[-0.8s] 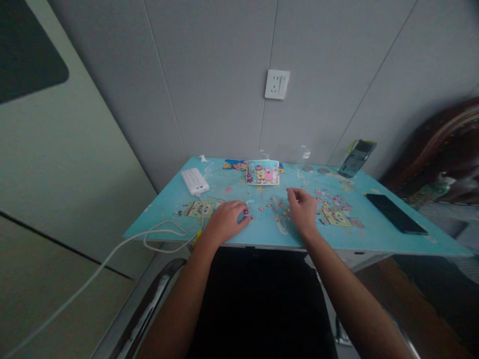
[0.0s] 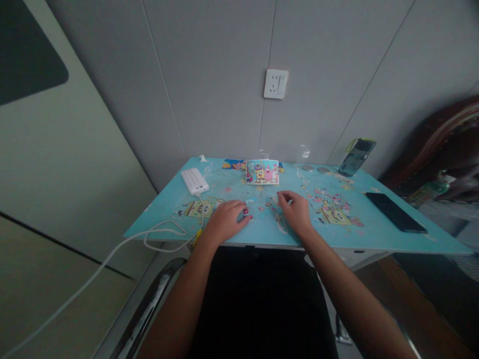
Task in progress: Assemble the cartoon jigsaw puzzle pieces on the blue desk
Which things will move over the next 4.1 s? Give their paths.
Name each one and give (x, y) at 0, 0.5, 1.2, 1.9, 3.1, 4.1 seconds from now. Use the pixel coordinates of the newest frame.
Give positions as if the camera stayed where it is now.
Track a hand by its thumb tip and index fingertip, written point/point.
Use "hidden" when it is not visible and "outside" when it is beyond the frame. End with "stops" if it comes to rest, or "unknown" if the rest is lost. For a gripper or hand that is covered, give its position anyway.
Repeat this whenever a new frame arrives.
small cartoon jigsaw piece: hidden hidden (300, 208) (300, 210) (254, 219) (256, 220)
right hand: (280, 196)/(276, 197) (307, 184)/(303, 181) (303, 208)/(300, 206) (302, 215)/(301, 213) (256, 221)/(250, 217) (264, 218)/(256, 214)

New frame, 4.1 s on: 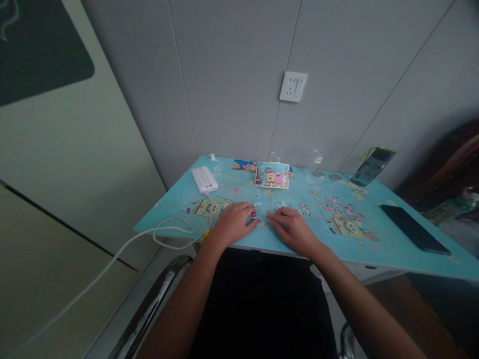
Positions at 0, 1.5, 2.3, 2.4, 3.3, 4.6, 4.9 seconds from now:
right hand: (274, 222)/(265, 217) (312, 203)/(303, 199) (328, 206)/(319, 195) (328, 208)/(320, 195) (322, 206)/(315, 197) (301, 217)/(296, 214) (302, 218)/(297, 213)

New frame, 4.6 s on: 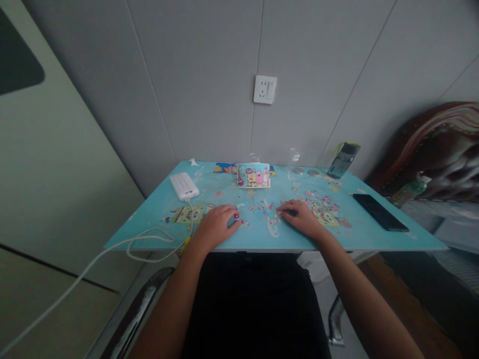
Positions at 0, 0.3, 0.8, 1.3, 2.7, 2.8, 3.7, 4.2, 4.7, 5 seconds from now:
small cartoon jigsaw piece: hidden hidden hidden hidden (284, 211) (281, 211) (251, 223) (247, 224) stops
right hand: (282, 214)/(277, 211) (283, 214)/(278, 211) (283, 214)/(281, 213) (282, 214)/(283, 214) (285, 212)/(285, 212) (282, 211)/(281, 211) (254, 221)/(252, 223) (288, 206)/(287, 208) (290, 192)/(287, 190) (300, 195)/(298, 193)

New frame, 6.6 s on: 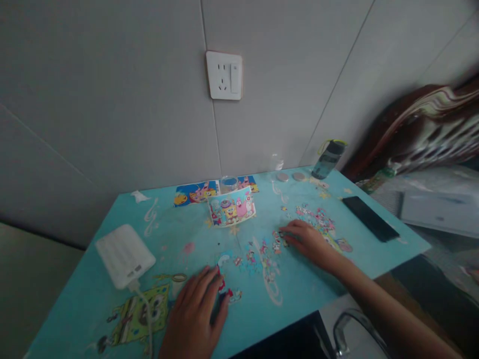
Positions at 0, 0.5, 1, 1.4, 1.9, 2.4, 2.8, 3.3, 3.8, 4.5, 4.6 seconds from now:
small cartoon jigsaw piece: (281, 233) (283, 227) (245, 283) (244, 291) stops
right hand: (288, 237)/(279, 233) (287, 234)/(281, 231) (247, 284)/(243, 283) (251, 290)/(251, 294) (249, 297)/(243, 287) (248, 300)/(247, 291) (248, 298)/(247, 289) (245, 297)/(245, 289) (253, 302)/(243, 292) (291, 247)/(287, 239) (291, 248)/(288, 241)

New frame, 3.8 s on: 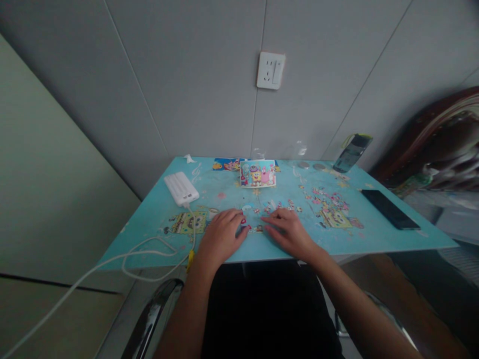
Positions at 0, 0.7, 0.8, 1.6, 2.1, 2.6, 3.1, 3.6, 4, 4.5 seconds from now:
small cartoon jigsaw piece: hidden hidden (300, 209) (283, 216) (265, 225) stops
right hand: (267, 229)/(260, 223) (303, 210)/(300, 207) (303, 210)/(301, 208) (285, 216)/(281, 216) (267, 223)/(265, 226) (267, 225)/(267, 229) (272, 217)/(275, 225) (299, 209)/(299, 215) stops

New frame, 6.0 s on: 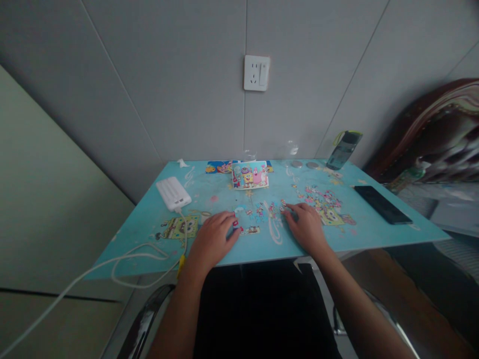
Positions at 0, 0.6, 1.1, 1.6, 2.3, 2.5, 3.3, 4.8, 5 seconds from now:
right hand: (287, 212)/(286, 207) (290, 212)/(287, 214) (292, 214)/(286, 209) (289, 213)/(288, 210) (289, 211)/(285, 206) (277, 211)/(270, 208) (275, 209)/(268, 208) (296, 216)/(292, 216) (298, 214)/(295, 214)

